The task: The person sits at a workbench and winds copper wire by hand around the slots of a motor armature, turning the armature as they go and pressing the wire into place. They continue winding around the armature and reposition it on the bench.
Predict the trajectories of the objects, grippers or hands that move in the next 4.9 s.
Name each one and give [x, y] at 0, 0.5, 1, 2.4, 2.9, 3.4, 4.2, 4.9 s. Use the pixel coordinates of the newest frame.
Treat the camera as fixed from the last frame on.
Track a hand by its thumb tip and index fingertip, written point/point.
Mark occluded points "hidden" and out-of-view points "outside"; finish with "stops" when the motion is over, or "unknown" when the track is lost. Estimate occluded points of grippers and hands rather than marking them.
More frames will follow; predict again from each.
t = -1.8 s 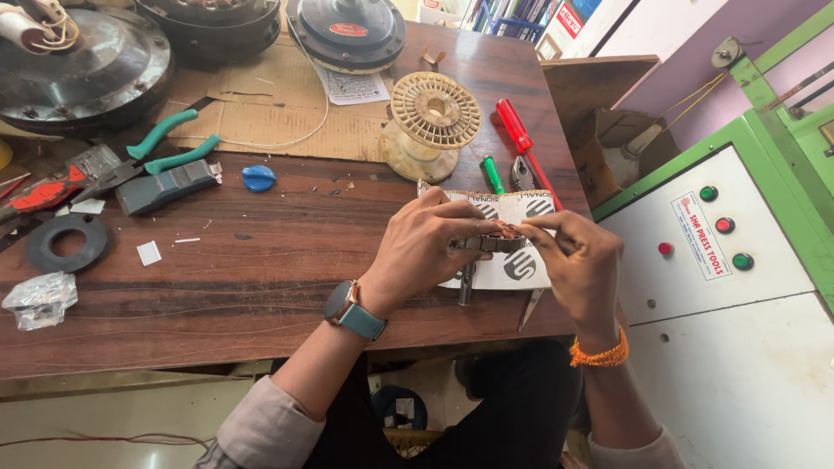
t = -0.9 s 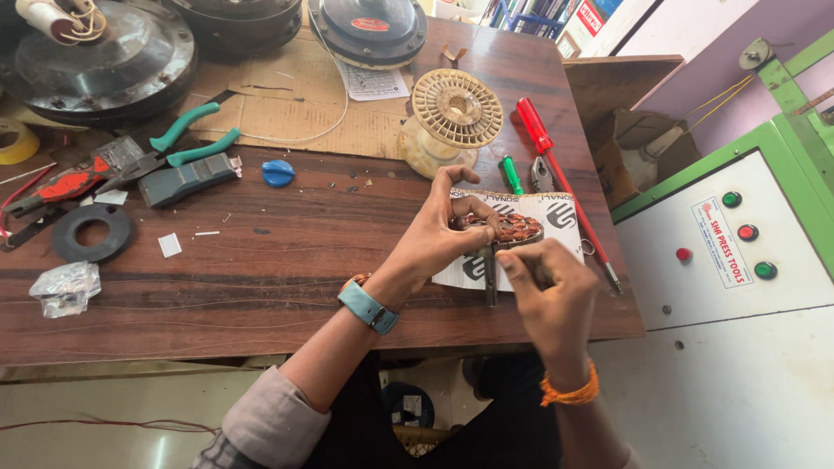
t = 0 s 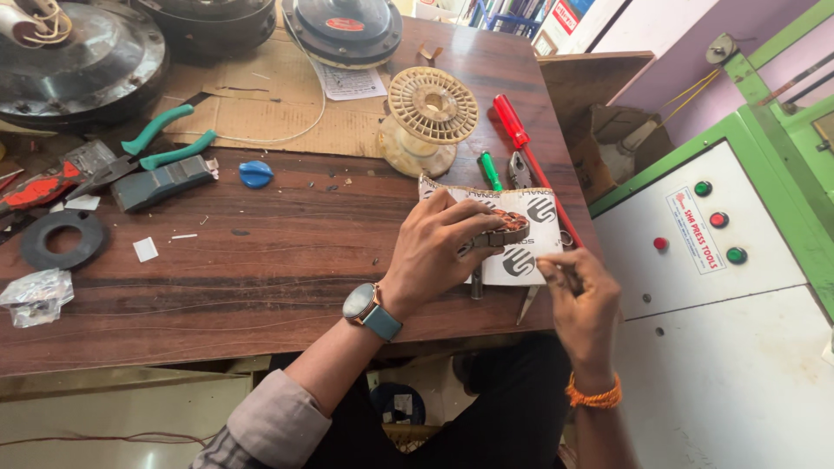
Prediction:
copper-wound motor armature: [493, 231] [483, 240] [482, 227] [469, 214] [486, 228] [454, 232] [442, 221] [441, 225]
thin copper wire: [536, 258] [502, 222] [517, 216] [473, 245] [512, 264] [489, 221] [450, 199] [450, 272]
left hand: [497, 253]/[500, 224] [489, 259]/[489, 230] [490, 248]/[474, 225] [462, 219]/[449, 169] [493, 250]/[510, 216] [456, 249]/[472, 218] [452, 212]/[432, 145] [450, 252]/[439, 176]
right hand: [540, 261]/[544, 262] [505, 220]/[509, 213] [519, 216]/[525, 210] [477, 251]/[484, 258] [517, 272]/[518, 269] [496, 220]/[507, 215] [458, 195]/[468, 187] [454, 277]/[457, 288]

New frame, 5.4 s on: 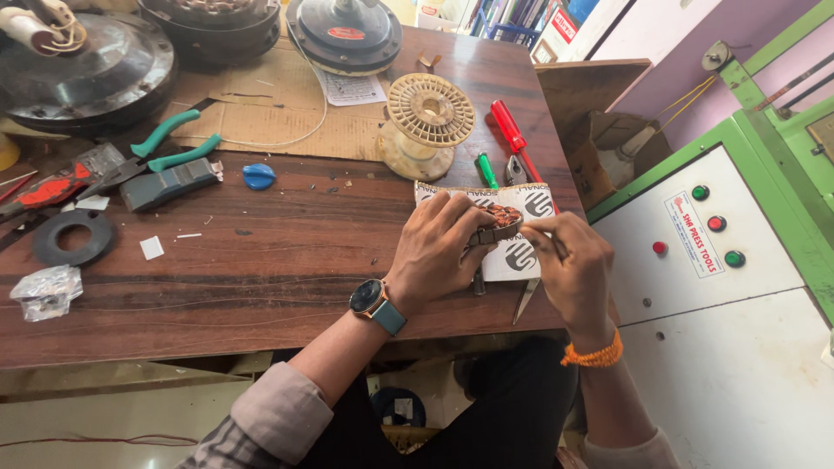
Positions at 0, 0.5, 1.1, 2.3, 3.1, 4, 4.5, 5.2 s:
copper-wound motor armature: [491, 227] [483, 219] [475, 226] [486, 224] [463, 219] [469, 227] [477, 229] [457, 226]
thin copper wire: [521, 227] [508, 217] [491, 197] [515, 268] [479, 196] [482, 275] [535, 224] [465, 192]
left hand: [492, 248]/[487, 224] [484, 240]/[480, 212] [487, 248]/[477, 201] [498, 248]/[495, 215] [487, 238]/[456, 173] [486, 256]/[473, 191] [482, 249]/[490, 216] [462, 211]/[441, 149]
right hand: [524, 230]/[532, 226] [509, 218]/[520, 218] [493, 195]/[504, 191] [519, 272]/[520, 275] [484, 193]/[489, 184] [485, 276]/[488, 285] [539, 224]/[549, 222] [468, 188]/[480, 182]

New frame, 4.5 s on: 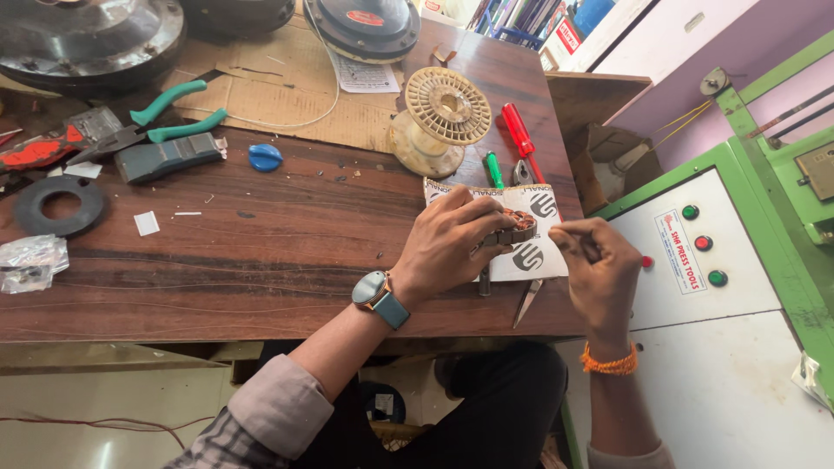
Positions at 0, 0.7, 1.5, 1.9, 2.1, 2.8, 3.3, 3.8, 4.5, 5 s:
copper-wound motor armature: [500, 231] [481, 227] [487, 228] [505, 229] [504, 229] [485, 224] [500, 224] [519, 228] [497, 218] [497, 213]
thin copper wire: [549, 231] [493, 197] [480, 272] [544, 261] [549, 229] [493, 198] [491, 262] [568, 256] [507, 186] [503, 238]
left hand: [503, 248]/[513, 221] [489, 214]/[471, 157] [486, 231]/[477, 181] [505, 254]/[502, 226] [500, 254]/[498, 227] [489, 217]/[473, 155] [490, 230]/[482, 177] [521, 252]/[523, 224] [514, 219]/[478, 149] [497, 223]/[485, 156]
right hand: [552, 231]/[560, 229] [496, 195]/[508, 190] [479, 277]/[479, 286] [549, 263]/[546, 259] [553, 231]/[561, 231] [497, 195]/[509, 186] [493, 266]/[497, 275] [568, 254]/[578, 254] [510, 184]/[519, 174] [505, 243]/[513, 244]

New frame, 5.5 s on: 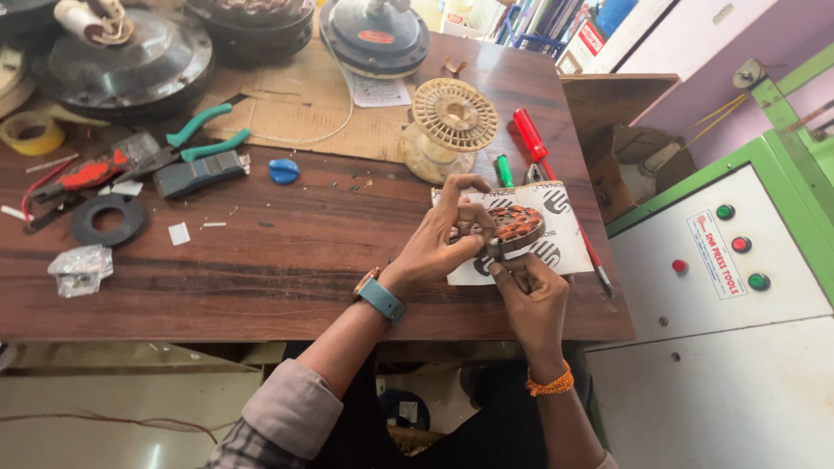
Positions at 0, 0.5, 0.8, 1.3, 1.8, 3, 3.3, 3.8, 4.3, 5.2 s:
thin copper wire: [495, 262] [531, 260] [549, 240] [519, 212] [498, 198] [503, 277] [513, 278] [560, 226] [499, 185] [488, 258]
left hand: [484, 242]/[485, 184] [515, 257]/[517, 227] [506, 256]/[516, 227] [500, 252]/[509, 208] [498, 217]/[474, 158] [504, 239]/[500, 210] [517, 255]/[528, 221] [506, 253]/[522, 227] [496, 206]/[476, 172] [493, 236]/[483, 195]
right hand: [495, 266]/[499, 275] [535, 266]/[537, 266] [554, 242]/[560, 238] [524, 213]/[527, 205] [500, 197]/[509, 186] [514, 288]/[504, 277] [520, 287]/[520, 274] [572, 222]/[565, 230] [503, 184]/[506, 178] [489, 260]/[492, 268]

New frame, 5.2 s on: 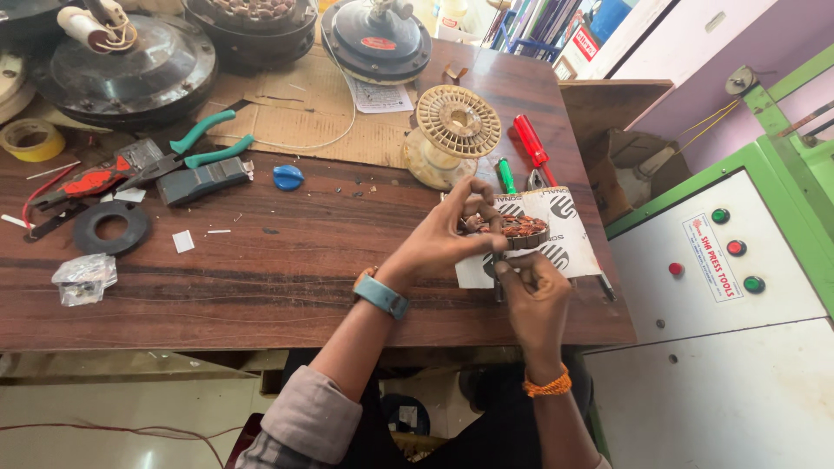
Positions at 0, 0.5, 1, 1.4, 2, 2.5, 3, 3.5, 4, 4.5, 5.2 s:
copper-wound motor armature: [506, 233] [518, 236] [506, 231] [503, 239] [510, 236] [537, 236] [501, 242] [504, 247] [493, 236] stops
thin copper wire: [498, 262] [562, 246] [515, 208] [509, 205] [509, 265] [537, 269] [531, 278] [551, 250] [501, 213] [503, 222] [495, 272]
left hand: [505, 242]/[494, 202] [522, 256]/[520, 230] [512, 226]/[489, 170] [508, 225]/[479, 166] [493, 245]/[494, 193] [540, 259]/[546, 226] [493, 272]/[497, 227] [507, 263]/[508, 232] [494, 212]/[471, 185] [494, 225]/[473, 185] [495, 248]/[478, 191]
right hand: [499, 264]/[502, 272] [564, 246]/[573, 244] [518, 206]/[525, 196] [512, 202]/[525, 197] [511, 267]/[515, 279] [538, 269]/[540, 277] [536, 280]/[533, 277] [556, 249]/[560, 251] [505, 211]/[519, 204] [505, 221]/[517, 219] [493, 274]/[495, 287]

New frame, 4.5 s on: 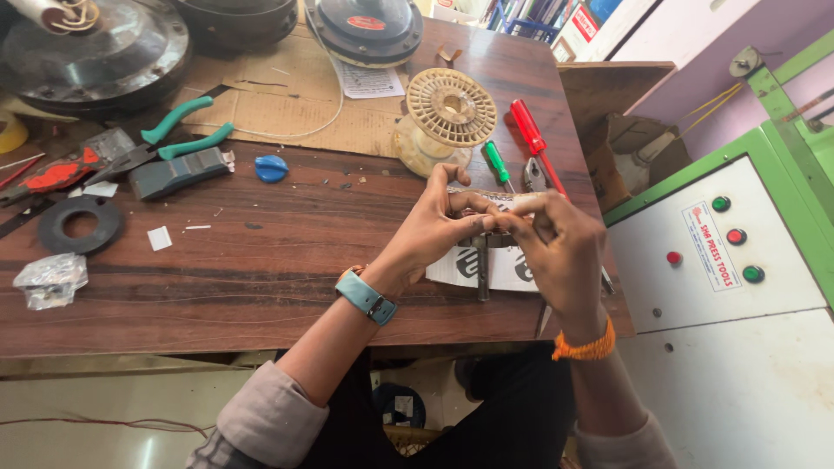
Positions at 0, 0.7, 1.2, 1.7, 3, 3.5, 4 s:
thin copper wire: [499, 216] [491, 265] [554, 246] [505, 206] [509, 269] [571, 262] [514, 359]
left hand: [491, 219]/[469, 177] [491, 243]/[474, 184] [513, 259]/[513, 225] [510, 236]/[474, 184] [501, 261]/[504, 194] [509, 263]/[516, 226] [497, 263]/[510, 227]
right hand: [502, 215]/[513, 213] [489, 267]/[491, 280] [557, 245]/[563, 243] [507, 205]/[515, 196] [512, 273]/[512, 279] [588, 261]/[574, 269] [543, 373]/[517, 363]

